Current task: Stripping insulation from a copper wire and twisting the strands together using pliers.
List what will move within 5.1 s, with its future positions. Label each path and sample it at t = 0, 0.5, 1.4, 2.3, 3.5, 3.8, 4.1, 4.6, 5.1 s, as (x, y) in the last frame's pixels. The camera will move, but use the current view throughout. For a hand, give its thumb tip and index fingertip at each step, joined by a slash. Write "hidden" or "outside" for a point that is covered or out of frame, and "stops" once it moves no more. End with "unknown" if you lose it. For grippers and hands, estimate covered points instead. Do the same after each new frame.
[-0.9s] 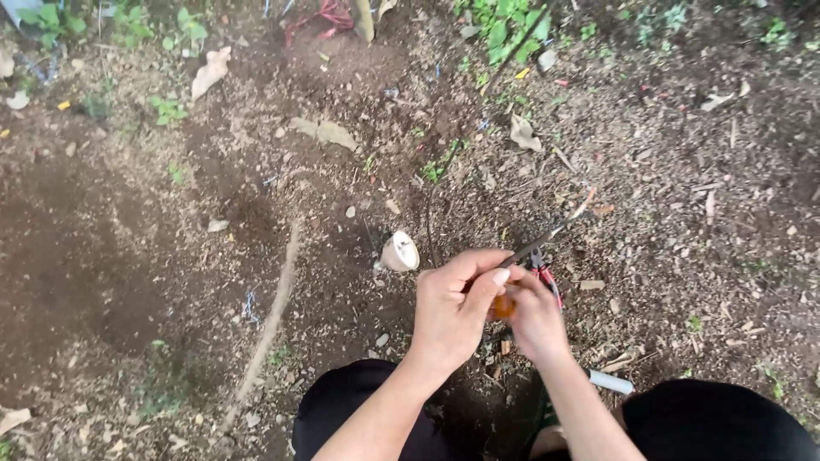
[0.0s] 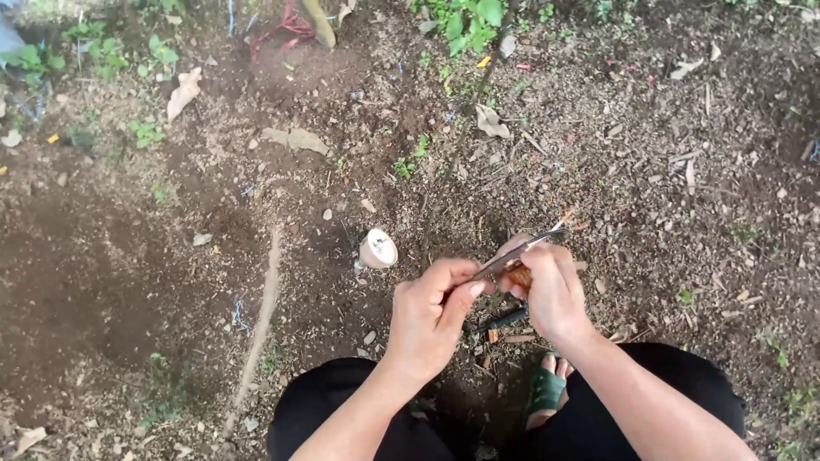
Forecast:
orange lighter: (518, 275) (519, 277) (516, 274) (533, 267) (524, 274) (523, 275) (522, 274) (529, 268) (522, 270)
left hand: (480, 283)/(481, 274) (482, 284)/(484, 280) (472, 273)/(482, 278) (477, 273)/(483, 267) (481, 276)/(491, 291) (480, 275)/(492, 292) (475, 275)/(485, 288) stops
right hand: (526, 257)/(499, 272) (526, 255)/(502, 272) (516, 246)/(494, 277) (538, 240)/(509, 268) (529, 244)/(501, 269) (530, 247)/(500, 272) (530, 245)/(499, 274) (538, 240)/(509, 271) (530, 244)/(506, 270)

